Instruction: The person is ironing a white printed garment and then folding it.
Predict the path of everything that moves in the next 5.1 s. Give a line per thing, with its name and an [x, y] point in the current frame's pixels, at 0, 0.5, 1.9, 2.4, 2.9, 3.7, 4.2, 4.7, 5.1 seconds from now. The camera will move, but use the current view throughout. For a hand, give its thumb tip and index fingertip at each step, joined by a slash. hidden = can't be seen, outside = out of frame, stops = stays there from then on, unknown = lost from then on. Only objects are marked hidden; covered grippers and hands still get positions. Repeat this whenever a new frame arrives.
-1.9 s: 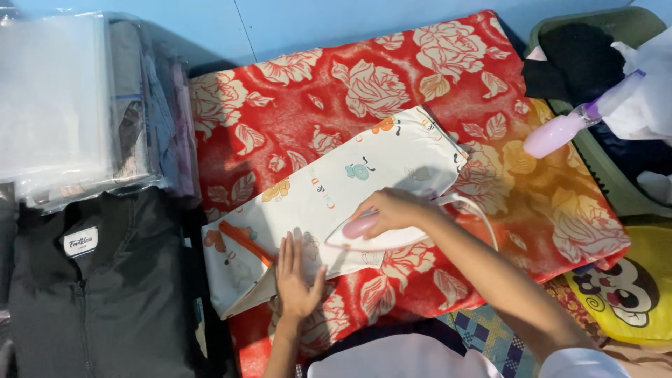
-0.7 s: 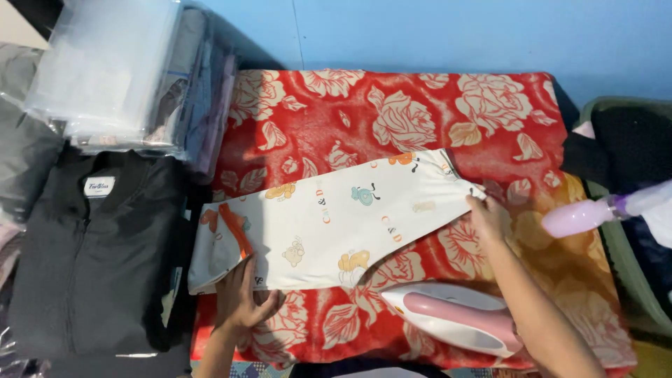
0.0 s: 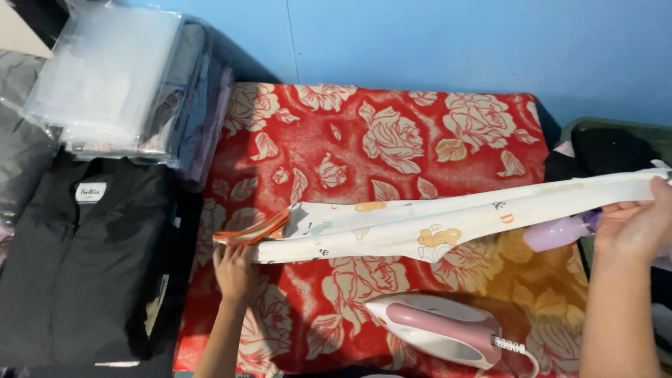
white printed pants with orange cuffs: [430, 226] [416, 257] [392, 206] [390, 207] [382, 216] stops
lilac spray bottle: [567, 230] [567, 230] [567, 230] [567, 230] [573, 222] [487, 333] [362, 375] [540, 351] [583, 275]
left hand: [255, 265]/[254, 243] [220, 265]/[223, 266] [247, 252]/[243, 264] [239, 252]/[237, 268] [232, 235]/[225, 234] [237, 254]/[219, 239] [222, 257]/[213, 242] [233, 250]/[218, 240] [241, 248]/[223, 234]
right hand: [655, 182]/[652, 167] [651, 132]/[637, 135] [530, 198]/[542, 203] [511, 222]/[539, 218] [602, 204]/[648, 206] [499, 261]/[510, 234] [354, 327]/[354, 303] [586, 301]/[607, 275] [605, 245]/[656, 260]

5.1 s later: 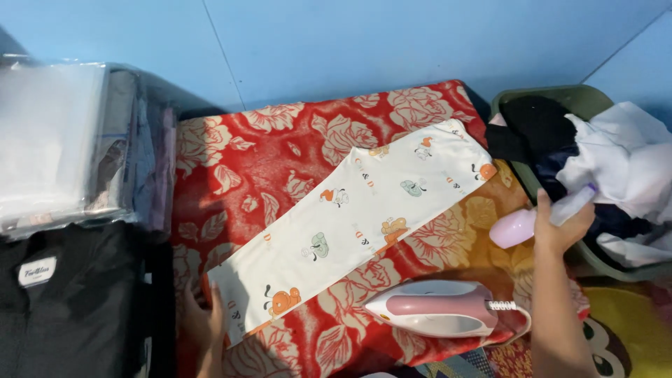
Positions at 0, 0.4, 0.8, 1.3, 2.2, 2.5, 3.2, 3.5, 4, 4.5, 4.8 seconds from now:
pink and white iron: [433, 308] [433, 308] [413, 295] [308, 264] [318, 232] [302, 243] [284, 252] [295, 277] [293, 279] [394, 218] [401, 231]
left hand: [215, 287]/[192, 278] [211, 287]/[199, 278] [209, 287]/[192, 278] [208, 284]/[190, 281] [204, 289]/[196, 282] [201, 289]/[201, 286] [204, 296]/[211, 283] [204, 296]/[213, 285] [207, 296]/[215, 286] [209, 293]/[217, 286] [210, 291]/[218, 287]
right hand: [543, 190]/[582, 192] [453, 277]/[464, 277] [398, 273]/[407, 291] [263, 267]/[276, 271] [286, 223]/[292, 230] [265, 239]/[271, 244] [236, 256]/[249, 259] [251, 297]/[261, 296] [242, 292]/[255, 289] [362, 208]/[377, 210] [378, 232]/[387, 233]

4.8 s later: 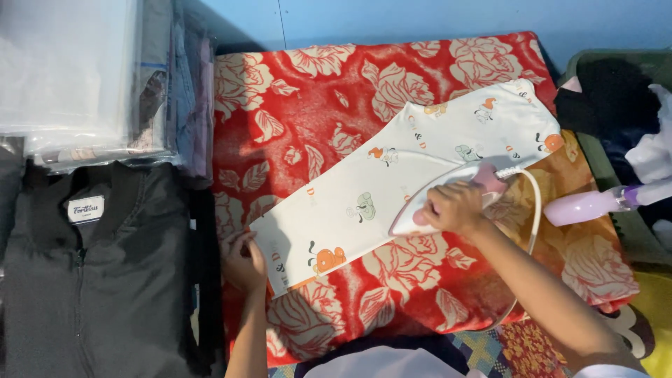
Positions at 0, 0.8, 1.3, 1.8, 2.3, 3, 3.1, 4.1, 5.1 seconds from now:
white printed pants with orange cuffs: [404, 178] [404, 178] [404, 178] [404, 178] [404, 178] [404, 178] [404, 178] [408, 185] [298, 236]
pink and white iron: [446, 200] [401, 214] [367, 203] [317, 218] [321, 228] [333, 242] [337, 252] [458, 286] [435, 217]
left hand: [247, 238]/[255, 234] [247, 242]/[252, 235] [246, 243]/[250, 239] [236, 246]/[240, 236] [232, 247]/[240, 236] [240, 242]/[229, 235] [246, 239]/[228, 237] [245, 237]/[237, 242] [326, 248]/[300, 221]
right hand: [426, 198]/[436, 201] [381, 214]/[389, 219] [328, 196]/[347, 190] [265, 229]/[283, 217] [268, 242]/[287, 231] [286, 265]/[301, 252] [292, 276]/[306, 262] [423, 301]/[441, 290] [413, 197]/[443, 207]

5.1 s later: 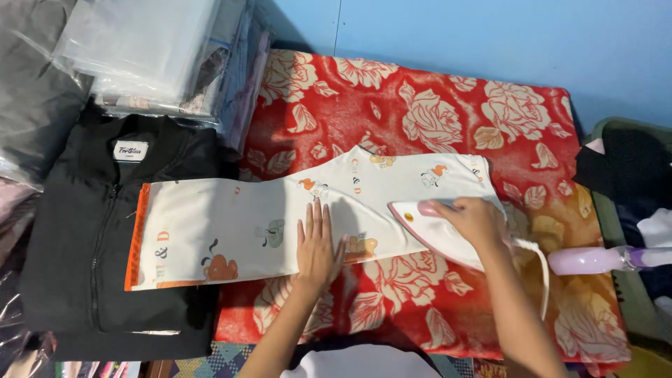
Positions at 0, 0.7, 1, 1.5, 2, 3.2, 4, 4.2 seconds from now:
pink and white iron: [449, 231] [419, 222] [418, 214] [394, 205] [384, 216] [362, 238] [392, 233] [404, 241]
left hand: [341, 238]/[323, 208] [330, 244]/[303, 220] [329, 244]/[300, 220] [321, 244]/[297, 220] [324, 243]/[294, 219] [310, 264]/[278, 224] [326, 259]/[302, 230] [320, 262]/[297, 229]
right hand: [433, 208]/[459, 223] [399, 216]/[425, 216] [398, 194]/[421, 201] [374, 189]/[398, 194] [363, 204]/[387, 206] [335, 263]/[353, 244] [373, 238]/[390, 229] [384, 248]/[396, 233]

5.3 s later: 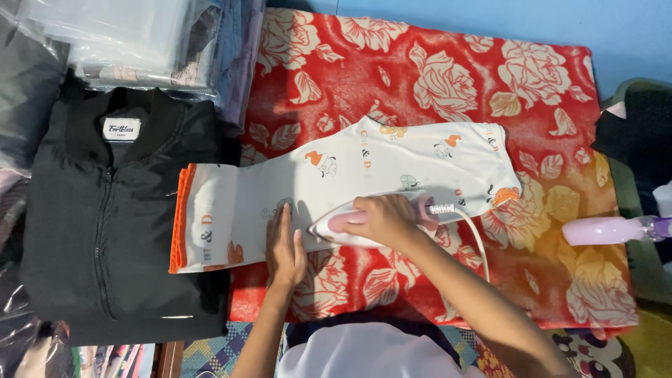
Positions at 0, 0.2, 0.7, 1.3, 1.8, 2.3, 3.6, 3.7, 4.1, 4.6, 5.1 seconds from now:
pink and white iron: [374, 222] [375, 227] [394, 225] [459, 191] [435, 137] [417, 131] [509, 158] [517, 152] [512, 155] [520, 193] [545, 271]
left hand: [297, 232]/[287, 206] [295, 232]/[287, 205] [290, 217]/[288, 197] [367, 233]/[340, 196] [368, 228]/[339, 191] [367, 228]/[339, 191] [370, 227]/[342, 190] [371, 226]/[342, 189] [369, 228]/[341, 191] [332, 229]/[310, 198] [284, 239]/[245, 226]
right hand: [345, 233]/[360, 217] [344, 254]/[356, 233] [354, 246]/[368, 228] [427, 188]/[447, 185] [398, 133]/[422, 133] [367, 128]/[393, 133] [452, 162]/[462, 158] [473, 146]/[484, 155] [474, 147]/[486, 157] [490, 184]/[499, 193] [521, 254]/[540, 247]

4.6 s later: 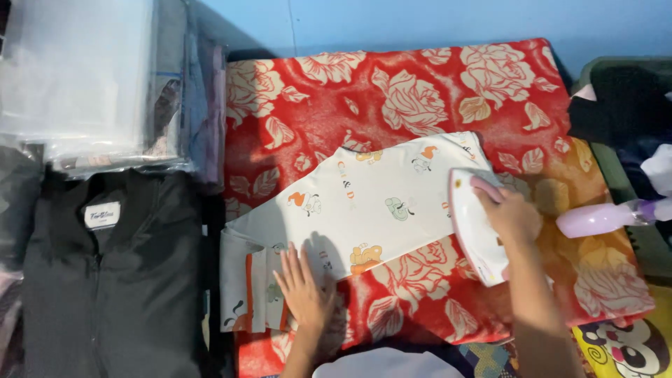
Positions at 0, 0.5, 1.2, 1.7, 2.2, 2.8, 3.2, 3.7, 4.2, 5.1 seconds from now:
white printed pants with orange cuffs: [346, 213] [349, 215] [338, 214] [365, 208] [432, 180] [434, 190] [427, 193] [420, 191] [420, 193] [417, 196]
pink and white iron: [485, 224] [537, 291] [570, 284] stops
left hand: [329, 270]/[299, 245] [284, 289]/[243, 285] [204, 261]/[206, 278] [209, 256]/[213, 265] [451, 196]/[448, 163] [375, 177]/[368, 170] [338, 181]/[329, 186] [319, 194]/[316, 187] [317, 197]/[315, 196] [315, 200]/[305, 199]
right hand: [474, 193]/[487, 199] [524, 257]/[543, 245] [460, 158]/[470, 157] [486, 151]/[512, 133] [355, 256]/[366, 229] [385, 243]/[382, 255] [369, 250]/[371, 273] [355, 268]/[359, 283] [353, 267]/[359, 284] [344, 286]/[348, 290]

